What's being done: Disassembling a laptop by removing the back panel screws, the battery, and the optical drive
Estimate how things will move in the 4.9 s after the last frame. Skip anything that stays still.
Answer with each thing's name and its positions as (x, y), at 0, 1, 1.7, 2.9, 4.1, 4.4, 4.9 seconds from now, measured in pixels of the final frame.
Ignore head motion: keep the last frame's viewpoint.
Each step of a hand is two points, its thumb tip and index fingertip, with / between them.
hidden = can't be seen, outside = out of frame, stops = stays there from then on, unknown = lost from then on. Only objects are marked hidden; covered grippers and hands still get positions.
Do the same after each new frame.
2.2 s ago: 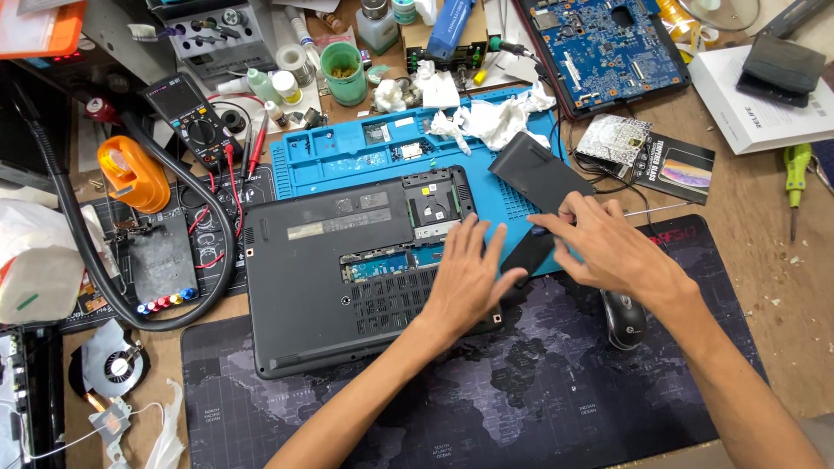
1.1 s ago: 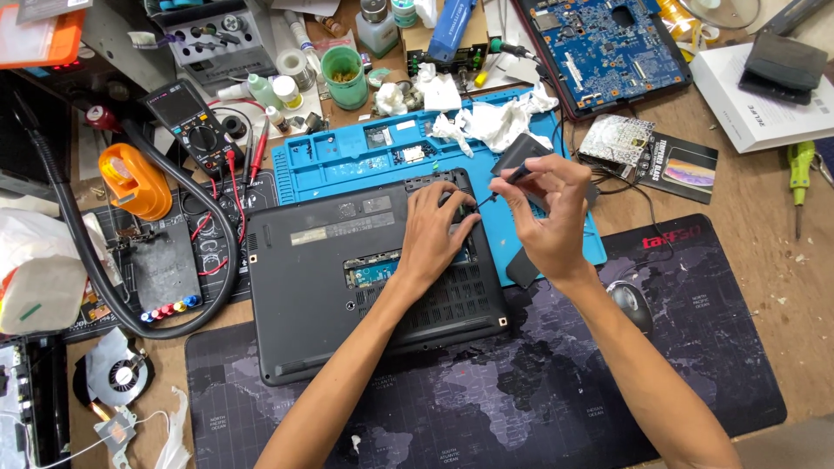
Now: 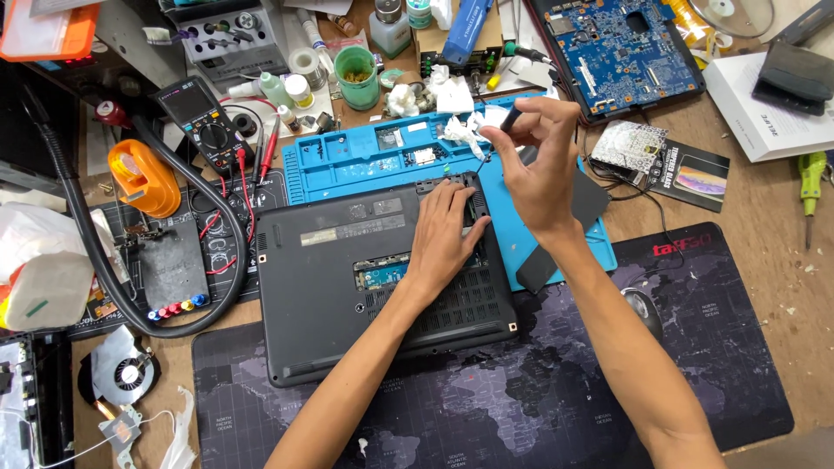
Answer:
black-handled screwdriver: (498, 135) (492, 132) (489, 127) (493, 128) (496, 129) (492, 128) (500, 118)
left hand: (488, 218)/(473, 191) (478, 178)/(473, 176) (476, 182)/(473, 176) stops
right hand: (488, 127)/(524, 104) (487, 103)/(512, 96) (490, 102)/(502, 90) (493, 109)/(516, 90) (496, 109)/(525, 89) (497, 108)/(517, 87) (504, 99)/(534, 72)

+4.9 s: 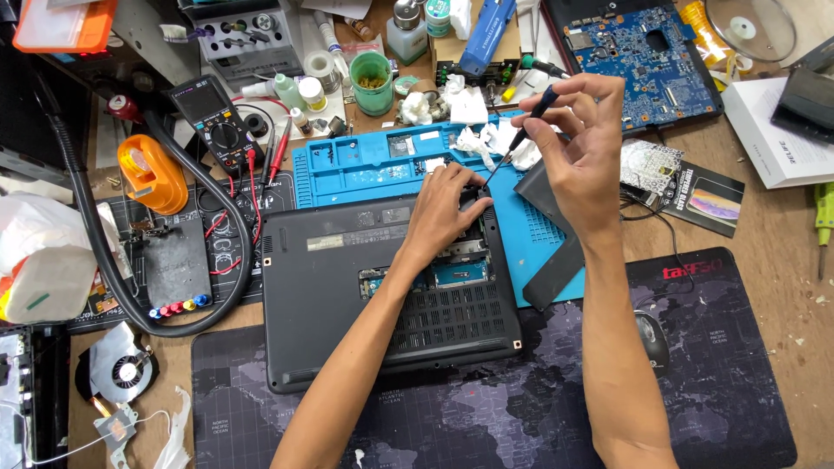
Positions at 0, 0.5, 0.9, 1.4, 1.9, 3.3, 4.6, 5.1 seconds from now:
black-handled screwdriver: (520, 137) (553, 125) (559, 120) (540, 135) (547, 139) (376, 243) (440, 286) (432, 287)
left hand: (491, 200)/(481, 186) (490, 198)/(480, 189) (482, 184)/(481, 189) (421, 177)/(417, 196) (329, 159)/(322, 156) (258, 321)/(263, 294) stops
right hand: (525, 118)/(558, 93) (579, 90)/(626, 71) (583, 89)/(626, 75) (549, 110)/(581, 95) (555, 118)/(590, 109) (385, 232)/(395, 211) (440, 291)/(438, 286) (434, 291)/(430, 289)

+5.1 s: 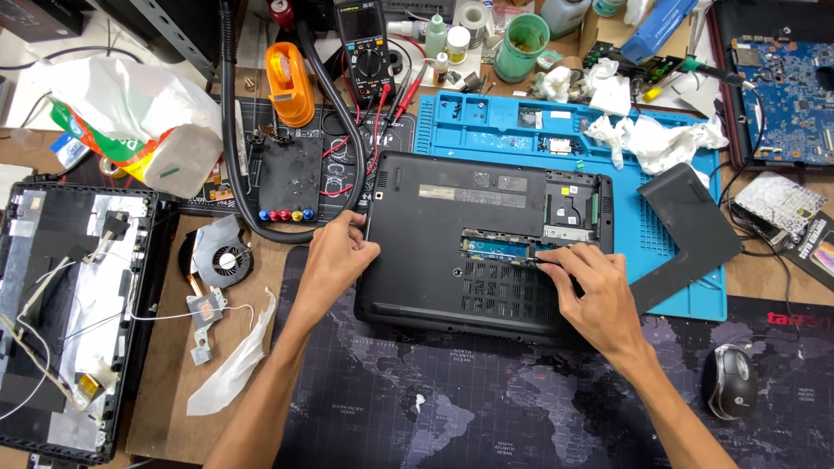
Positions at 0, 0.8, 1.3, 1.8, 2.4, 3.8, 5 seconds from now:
black laptop: (489, 248) (488, 247) (489, 244) (489, 247) (487, 247) (541, 187) (533, 195)
black-handled screwdriver: (541, 261) (540, 259) (516, 252) (541, 255) (446, 344) (501, 274) (499, 282)
silver optical drive: hidden hidden (356, 243) (358, 243) (355, 244) (319, 161) (271, 153)
left hand: (365, 245)/(366, 223) (363, 241)/(364, 230) (358, 238)/(356, 228) (358, 236)/(358, 224) (354, 236)/(357, 226) (274, 174)/(301, 151) (223, 157)/(229, 150)
right hand: (543, 264)/(537, 262) (545, 264)/(540, 263) (518, 259)/(514, 257) (544, 260)/(549, 256) (462, 345)/(473, 324) (517, 207)/(539, 245) (503, 224)/(537, 262)

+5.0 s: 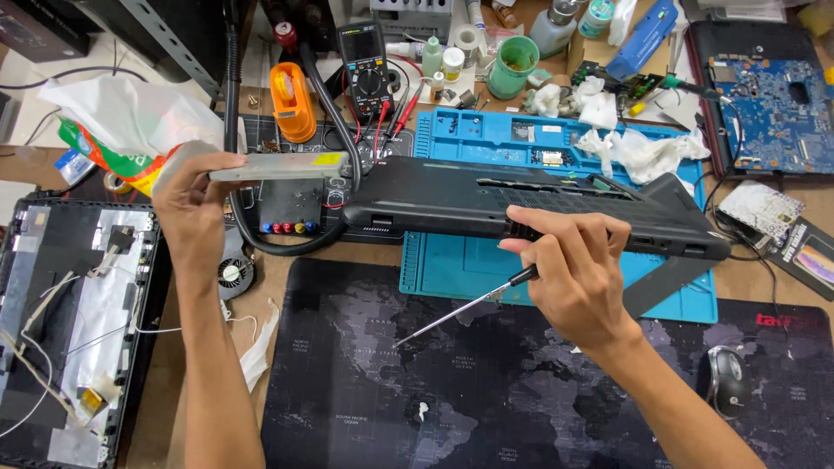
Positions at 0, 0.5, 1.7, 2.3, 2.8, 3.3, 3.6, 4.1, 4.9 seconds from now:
black laptop: (532, 206) (513, 236) (491, 248) stops
black-handled screwdriver: (502, 288) (479, 354) (540, 299) (701, 225) (714, 221) (584, 230) (553, 226) (592, 202) (749, 227)
black L-shaped cover panel: (680, 261) (680, 261) (680, 261) (683, 240) (685, 244) (562, 243) (530, 235) (512, 231) (626, 254)
silver optical drive: (280, 167) (316, 167) (483, 216) (545, 230) (535, 235) (512, 246) (498, 251) (485, 249) (598, 275)
left hand: (234, 171)/(241, 164) (266, 169)/(275, 167) (446, 225)/(468, 226) (514, 247)/(539, 245) (495, 255)/(523, 258) (506, 236)/(494, 188) (490, 247)/(475, 188) (454, 246)/(442, 192) (579, 258)/(580, 223)
right hand: (504, 233)/(538, 268) (489, 300)/(517, 323) (529, 287)/(560, 295) (666, 256)/(708, 249) (669, 260)/(706, 235) (556, 263)/(592, 247) (525, 258)/(564, 241) (541, 240)/(577, 244) (685, 250)/(719, 257)

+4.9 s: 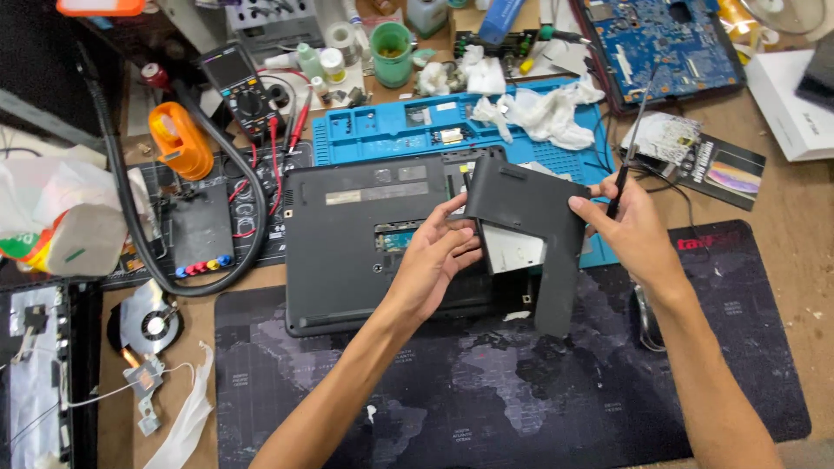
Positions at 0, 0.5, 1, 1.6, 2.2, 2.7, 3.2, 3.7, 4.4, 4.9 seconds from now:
black laptop: (404, 241) (404, 241) (404, 241) (404, 241) (404, 241) (404, 241) (404, 241) (408, 236) (409, 235) (404, 222)
black-handled screwdriver: (627, 162) (823, 164) (821, 171) outside (825, 202) (714, 164) (523, 156) (450, 198) (458, 207) (503, 210)
black L-shaped cover panel: (541, 212) (705, 209) (714, 204) (744, 235) (728, 263) (750, 258) stops
silver optical drive: (512, 241) (689, 237) (699, 223) (715, 191) stops
left hand: (468, 234)/(467, 197) (676, 219)/(648, 193) (688, 205)/(669, 183) (687, 219)/(672, 188) (665, 214)/(676, 188) (559, 198)/(574, 176) (374, 208)/(389, 182) (269, 253)/(272, 234) (283, 249)/(289, 243) (271, 249)/(268, 238)
right hand: (577, 198)/(609, 197) (752, 192)/(792, 196) (766, 189)/(793, 197) (821, 200)/(833, 207) (801, 231)/(817, 233) (686, 191)/(712, 196) (530, 181)/(538, 185) (458, 211)/(457, 214) (465, 224)/(472, 227) (502, 225)/(502, 232)

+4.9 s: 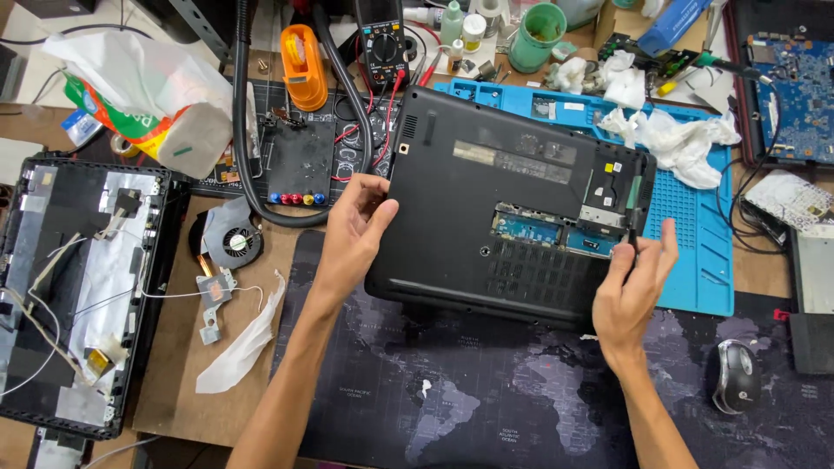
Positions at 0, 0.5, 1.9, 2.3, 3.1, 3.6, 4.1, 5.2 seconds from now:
black laptop: (511, 211) (517, 239) (537, 260) (535, 252) (509, 227) (509, 223) (507, 217) (502, 237)
black-handled screwdriver: (633, 228) (698, 252) (717, 251) (729, 266) (729, 280) (730, 258) (728, 250) (678, 243)
left hand: (392, 200)/(391, 189) (379, 232)/(370, 208) (414, 280)/(398, 248) (404, 256)/(388, 230) (403, 202)/(392, 190) (411, 191)/(405, 179) (400, 188)/(406, 177) (421, 206)/(393, 186)
right hand: (629, 243)/(621, 250) (672, 278)/(662, 272) (665, 271)/(666, 286) (669, 278)/(671, 291) (670, 289)/(665, 307) (695, 282)/(668, 285) (703, 279)/(667, 276) (657, 272)/(628, 275)

